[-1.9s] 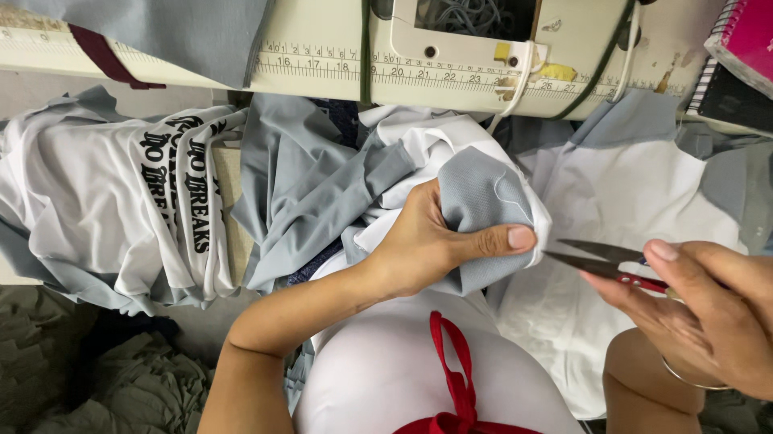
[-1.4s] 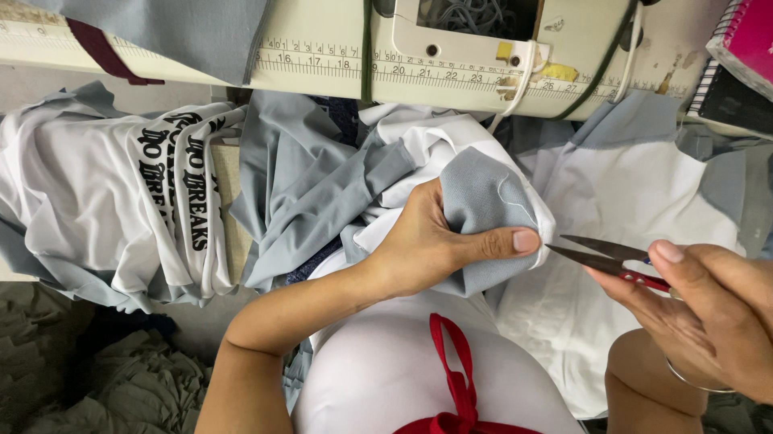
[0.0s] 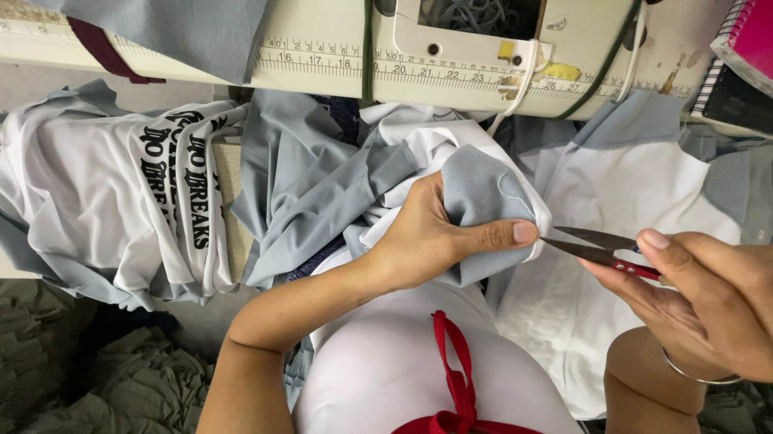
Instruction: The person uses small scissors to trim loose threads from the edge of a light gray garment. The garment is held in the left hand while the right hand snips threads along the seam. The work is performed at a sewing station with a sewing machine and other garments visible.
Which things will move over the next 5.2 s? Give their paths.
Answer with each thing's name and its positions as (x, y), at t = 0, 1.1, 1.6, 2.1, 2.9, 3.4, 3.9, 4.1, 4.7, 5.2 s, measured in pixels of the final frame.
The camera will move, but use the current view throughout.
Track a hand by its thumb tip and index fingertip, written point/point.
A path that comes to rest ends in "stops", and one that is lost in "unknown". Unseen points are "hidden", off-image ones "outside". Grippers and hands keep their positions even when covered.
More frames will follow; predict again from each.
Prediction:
red-handled thread snips: (612, 254) (610, 250) (609, 247) (607, 244) (568, 206) (606, 244) stops
light gray and white garment: (466, 183) (464, 183) (460, 182) (462, 182) (462, 166) (466, 176) stops
left hand: (530, 233)/(514, 225) (527, 231)/(510, 225) (523, 231)/(507, 225) (525, 229)/(511, 227) (530, 204)/(506, 185) (523, 231)/(515, 208) (524, 233)/(520, 211) (524, 231)/(517, 208) stops
right hand: (590, 269)/(651, 232) (586, 269)/(644, 226) (578, 259)/(649, 226) (583, 261)/(641, 220) (528, 218)/(578, 181) (573, 253)/(632, 217) (575, 263)/(638, 228) (574, 261)/(637, 228) (572, 255)/(635, 228) (570, 255)/(635, 227)

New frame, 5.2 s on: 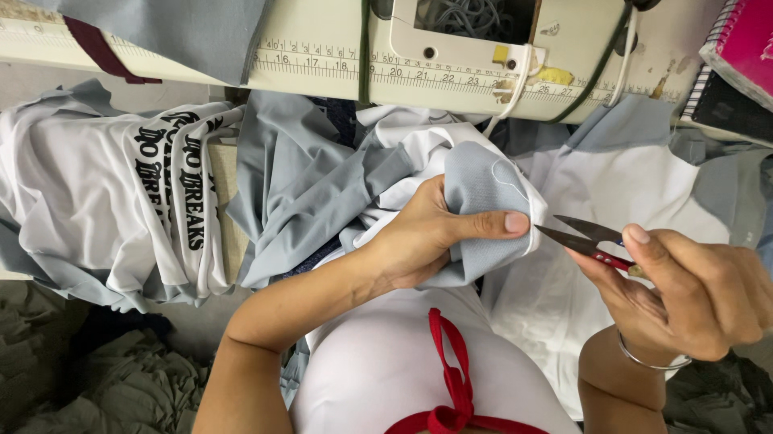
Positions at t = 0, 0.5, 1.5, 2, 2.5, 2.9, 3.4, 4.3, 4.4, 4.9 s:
red-handled thread snips: (598, 246) (599, 245) (584, 234) (540, 214) (577, 215) (533, 190) (573, 215) (599, 245) stops
light gray and white garment: (464, 180) (464, 178) (458, 173) (465, 168) (462, 169) (453, 153) (464, 163) (467, 175) stops
left hand: (519, 226)/(515, 208) (520, 225)/(518, 205) (519, 214)/(470, 213) (523, 213)/(507, 189) (524, 208)/(504, 189) (509, 181)/(482, 171) (517, 204)/(506, 188) (523, 221)/(511, 207) stops
right hand: (566, 256)/(630, 228) (566, 252)/(631, 228) (570, 247)/(603, 218) (528, 231)/(525, 199) (542, 223)/(586, 190) (513, 197)/(541, 176) (548, 226)/(587, 191) (578, 260)/(626, 221) (580, 259)/(630, 223) (580, 259)/(633, 228)

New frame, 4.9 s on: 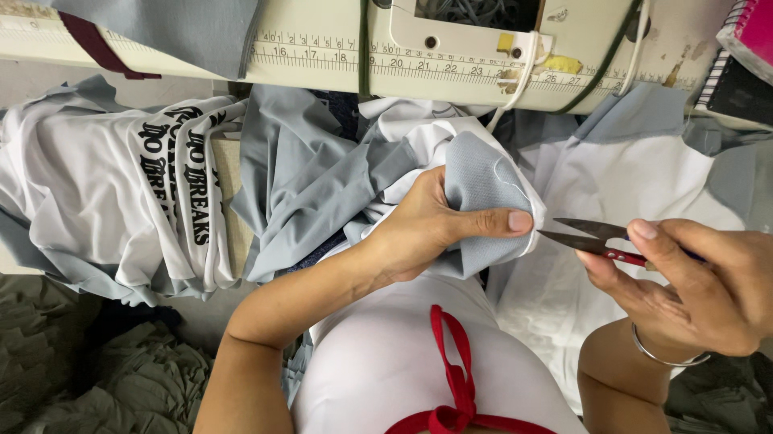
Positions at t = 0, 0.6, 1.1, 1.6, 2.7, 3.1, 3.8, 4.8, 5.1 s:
red-handled thread snips: (606, 244) (606, 243) (603, 239) (584, 209) (579, 211) (538, 194) (553, 197) (589, 217) (596, 247)
light gray and white garment: (465, 174) (466, 174) (468, 173) (472, 168) (471, 156) (466, 149) (460, 143) (473, 164) (466, 171)
left hand: (524, 224)/(516, 208) (526, 227)/(518, 212) (528, 225)/(520, 211) (525, 212)/(517, 197) (526, 206)/(509, 195) (522, 194)/(503, 174) (519, 184)/(496, 169) (535, 241)/(519, 214) (524, 215)/(509, 202)
right hand: (585, 258)/(641, 225) (583, 257)/(640, 224) (580, 258)/(634, 223) (565, 227)/(579, 185) (557, 218)/(608, 191) (530, 204)/(539, 182) (527, 196)/(580, 188) (564, 228)/(607, 193) (573, 259)/(620, 224)

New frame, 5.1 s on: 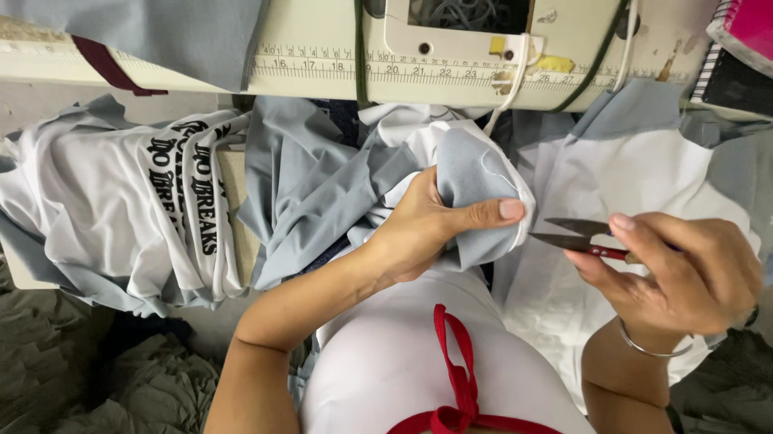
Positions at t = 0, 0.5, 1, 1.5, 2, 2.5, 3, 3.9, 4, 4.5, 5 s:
red-handled thread snips: (592, 241) (596, 242) (604, 249) (607, 257) (606, 254) (602, 251) (567, 218) (517, 180) (522, 168) (582, 207) (589, 226)
light gray and white garment: (459, 170) (457, 172) (459, 177) (458, 178) (458, 178) (458, 176) (460, 173) (451, 143) (448, 144) (454, 160) (456, 169)
left hand: (516, 211)/(503, 199) (515, 217)/(506, 208) (517, 231)/(511, 210) (516, 232)/(510, 215) (516, 231)/(510, 214) (518, 229)/(514, 212) (517, 222)/(514, 209) (522, 188)/(478, 158) (517, 172)/(469, 146) (512, 199)/(498, 187) (516, 215)/(497, 202)
right hand: (570, 253)/(615, 217) (573, 263)/(624, 224) (586, 260)/(637, 233) (586, 262)/(648, 242) (587, 261)/(645, 243) (581, 261)/(637, 246) (551, 237)/(557, 195) (527, 177)/(516, 166) (524, 181)/(531, 159) (562, 217)/(601, 181) (564, 236)/(616, 208)

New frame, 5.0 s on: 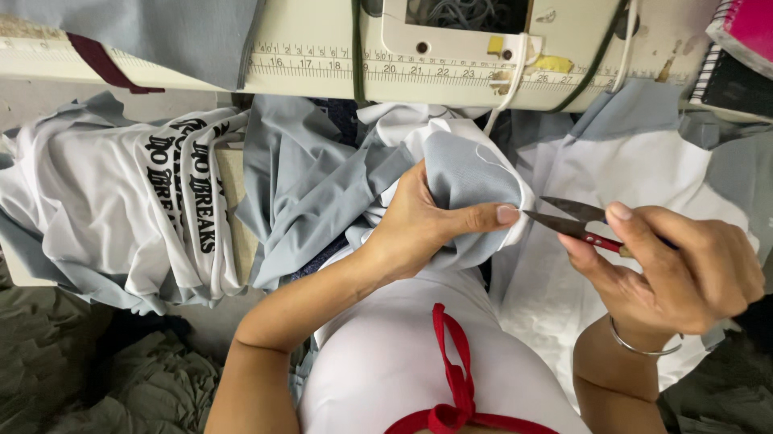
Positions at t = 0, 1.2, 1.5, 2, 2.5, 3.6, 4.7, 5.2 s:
red-handled thread snips: (586, 227) (581, 226) (593, 230) (594, 241) (591, 238) (604, 226) (590, 235) (586, 235)
left hand: (512, 215)/(494, 202) (510, 209)/(497, 199) (506, 209)/(495, 186) (509, 217)/(498, 198) (511, 210)/(496, 203) (507, 202)/(485, 200) (511, 212)/(497, 203) (509, 212)/(492, 203)
right hand: (561, 236)/(612, 208) (570, 231)/(610, 200) (572, 240)/(619, 202) (577, 254)/(628, 231) (573, 251)/(624, 223) (575, 239)/(613, 192) (567, 244)/(622, 221) (565, 247)/(618, 219)

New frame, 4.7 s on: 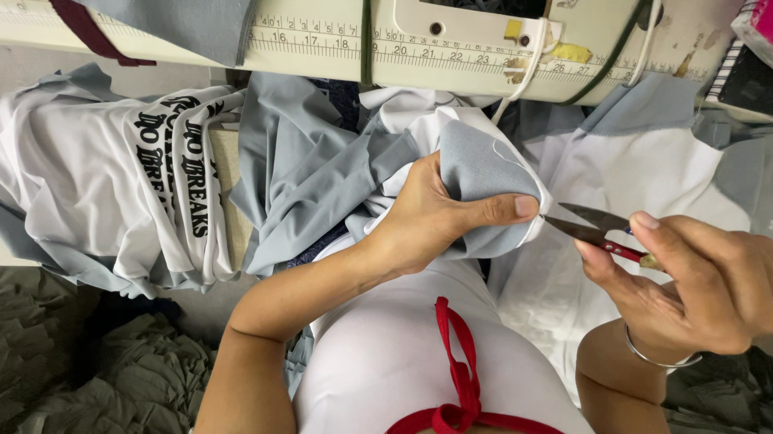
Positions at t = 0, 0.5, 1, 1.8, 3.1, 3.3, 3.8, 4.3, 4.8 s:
red-handled thread snips: (606, 234) (602, 234) (590, 217) (570, 186) (590, 167) (617, 210) (614, 245) (613, 246) (597, 220)
left hand: (531, 208)/(515, 198) (529, 209)/(509, 197) (533, 210)/(523, 195) (545, 197)/(504, 175) (531, 216)/(511, 204) (526, 221)/(514, 209) (532, 232)/(511, 220) (533, 233)/(511, 224) (535, 221)/(509, 219)
right hand: (581, 242)/(642, 221) (579, 245)/(637, 219) (569, 234)/(588, 193) (549, 190)/(583, 163) (573, 173)/(606, 161) (594, 219)/(644, 183) (597, 259)/(651, 232) (592, 260)/(647, 229) (572, 237)/(614, 198)

